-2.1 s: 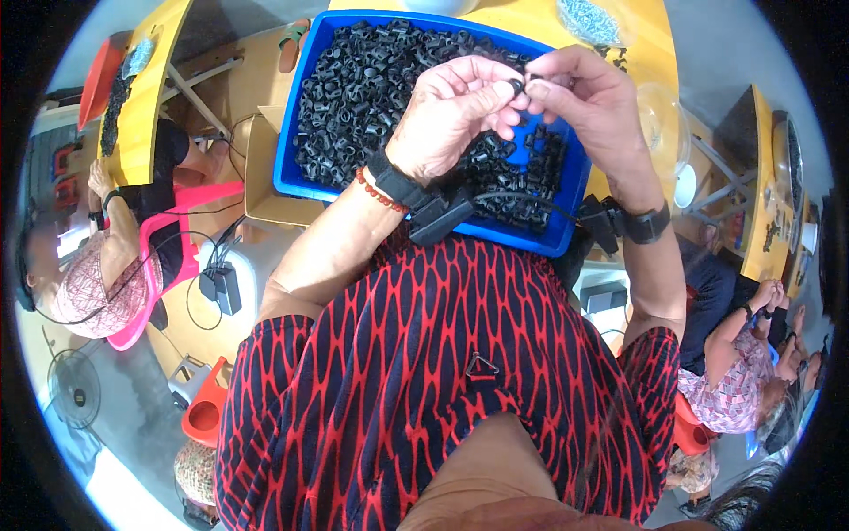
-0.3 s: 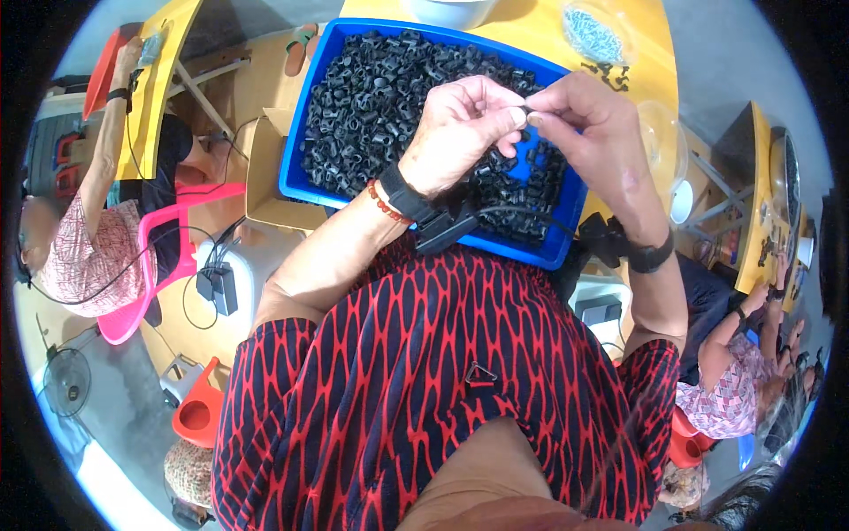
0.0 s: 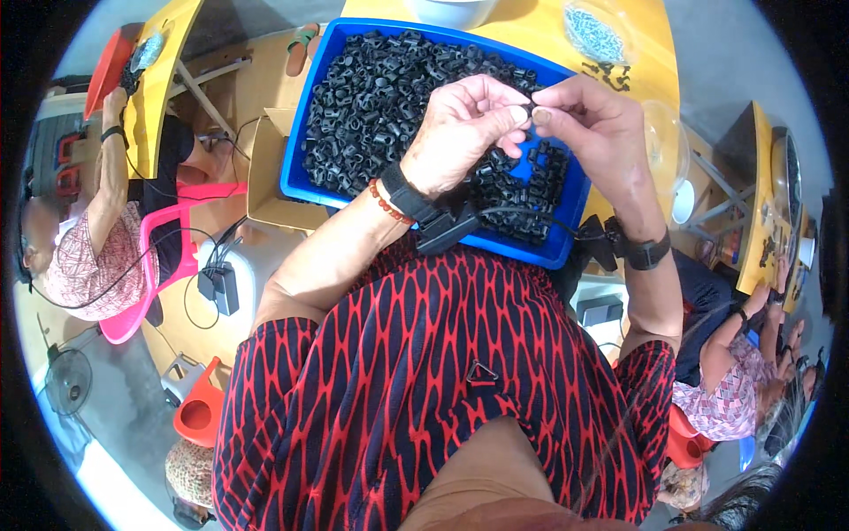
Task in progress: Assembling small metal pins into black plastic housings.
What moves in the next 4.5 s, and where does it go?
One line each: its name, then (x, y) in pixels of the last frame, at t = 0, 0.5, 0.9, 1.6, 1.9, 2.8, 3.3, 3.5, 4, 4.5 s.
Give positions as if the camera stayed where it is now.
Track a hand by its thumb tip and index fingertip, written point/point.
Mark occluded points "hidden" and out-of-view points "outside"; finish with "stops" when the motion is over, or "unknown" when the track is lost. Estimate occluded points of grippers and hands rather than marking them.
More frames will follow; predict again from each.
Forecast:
left hand: (522, 109)/(525, 106) (518, 109)/(525, 104) (513, 104)/(520, 106) (516, 109)/(524, 114) (518, 113)/(522, 116) (276, 94)/(275, 84) (246, 144)/(258, 143) (219, 134)/(220, 123) (544, 147)/(541, 137) (550, 128)/(561, 122)
right hand: (545, 115)/(541, 101) (539, 113)/(533, 100) (532, 128)/(536, 95) (517, 137)/(546, 120) (518, 133)/(544, 115) (563, 99)/(555, 86) (547, 119)/(545, 107) (558, 112)/(556, 99) (567, 160)/(574, 150) (667, 136)/(666, 123)

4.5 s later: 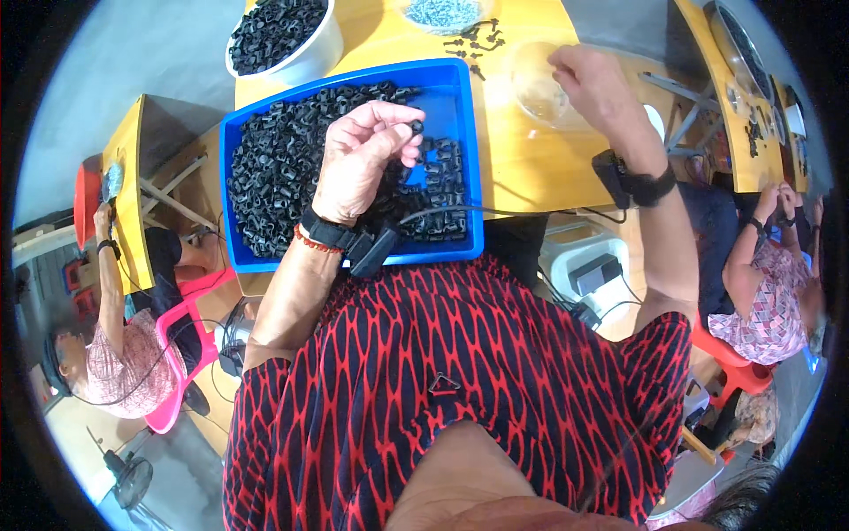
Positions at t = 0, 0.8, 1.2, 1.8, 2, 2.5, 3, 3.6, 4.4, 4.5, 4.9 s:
black plastic housing: (415, 127) (405, 130) (404, 132) (399, 125) (399, 121) (396, 116) (395, 118) (293, 99) (352, 107) (356, 107) (364, 113)
small metal pin: hidden hidden hidden (494, 64) (444, 72) (404, 107) hidden hidden hidden hidden hidden
small black plastic insert: hidden hidden hidden hidden hidden hidden hidden hidden hidden (390, 96) (365, 107)
left hand: (404, 130)/(416, 117) (396, 131)/(405, 118) (395, 133)/(403, 120) (392, 126)/(404, 110) (392, 124)/(401, 112) (388, 122)/(398, 110) (386, 122)/(396, 115) (286, 110)/(291, 99) (343, 115)/(350, 100) (346, 116)/(355, 102) (360, 121)/(366, 110)
right hand: (558, 68)/(552, 55) (546, 73)/(539, 63) (537, 99)/(538, 95) (508, 59)/(498, 53) (458, 68)/(447, 62) (413, 102)/(406, 94) (408, 117)/(400, 111) (422, 101)/(415, 87) (416, 111)/(418, 105) (401, 101)/(399, 97) (376, 107)/(367, 97)

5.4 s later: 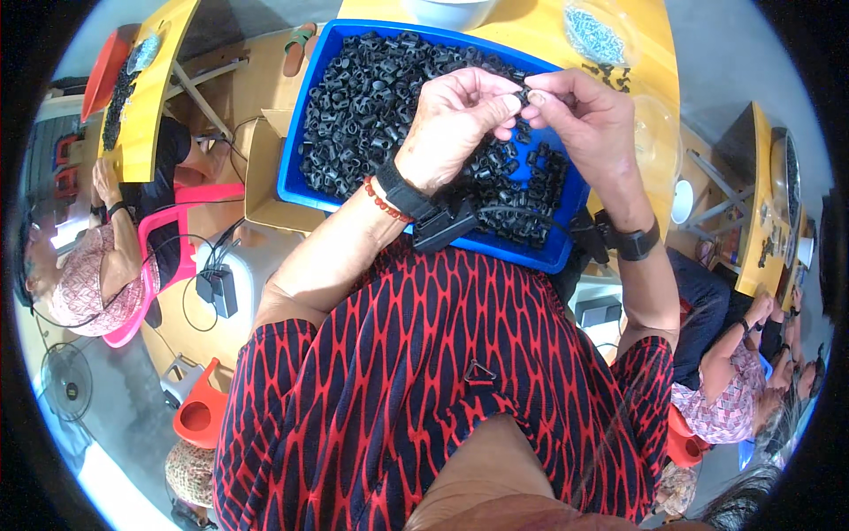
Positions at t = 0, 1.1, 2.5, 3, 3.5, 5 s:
black plastic housing: (520, 97) (520, 112) (524, 111) (513, 81) hidden hidden
left hand: (515, 100)/(520, 95) (509, 100)/(515, 102) (520, 116)/(522, 119) (499, 82)/(507, 83) (285, 82)/(287, 66) (540, 135)/(539, 131)
right hand: (538, 96)/(529, 84) (537, 103)/(533, 96) (516, 130)/(520, 104) (564, 96)/(563, 72) (555, 104)/(551, 89) (577, 153)/(573, 134)

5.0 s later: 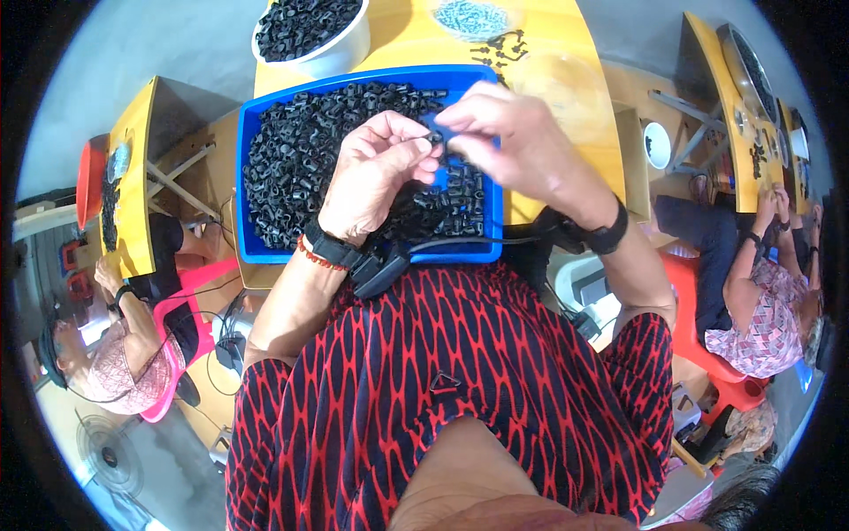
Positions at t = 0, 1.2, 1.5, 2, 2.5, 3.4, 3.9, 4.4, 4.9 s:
black plastic housing: (435, 138) (421, 113) (420, 111) (420, 109) (419, 106) (419, 106) (419, 107) (422, 110) (364, 82)
small metal pin: hidden (509, 73) (473, 76) (457, 86) (434, 90) (433, 93) (427, 99) hidden hidden
left hand: (421, 138)/(422, 135) (409, 114)/(424, 103) (407, 113)/(419, 99) (407, 112)/(421, 98) (408, 111)/(417, 100) (409, 110)/(422, 100) (410, 111)/(421, 100) (410, 111)/(422, 104) (353, 92)/(360, 81)
right hand: (461, 140)/(448, 124) (518, 83)/(501, 58) (480, 82)/(466, 62) (462, 89)/(454, 68) (450, 90)/(435, 64) (447, 91)/(432, 75) (442, 99)/(430, 82) (437, 106)/(418, 93) (450, 101)/(439, 89)

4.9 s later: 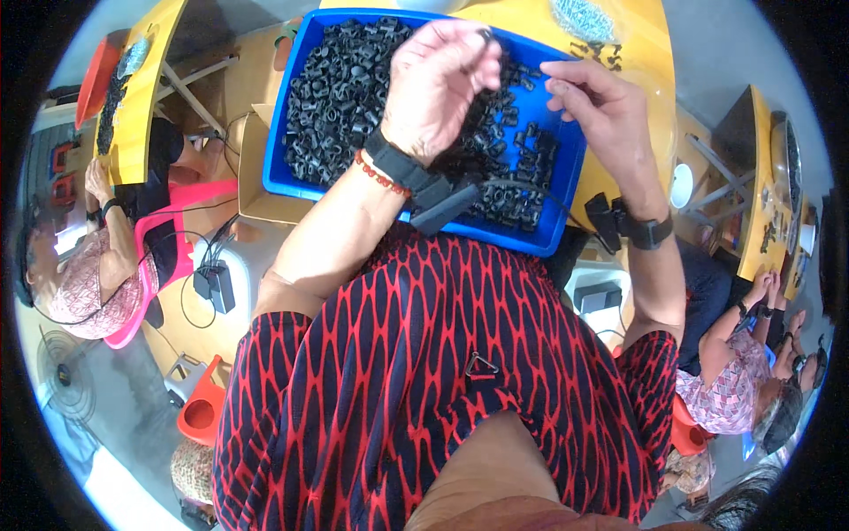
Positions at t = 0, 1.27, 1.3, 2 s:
black plastic housing: (484, 35) (452, 20) (452, 20) (476, 31)
left hand: (469, 40)/(480, 33) (438, 22)/(447, 10) (438, 22)/(447, 10) (459, 32)/(472, 22)
right hand: (556, 89)/(546, 72) (516, 118)/(515, 108) (514, 120)/(514, 110) (514, 109)/(508, 100)

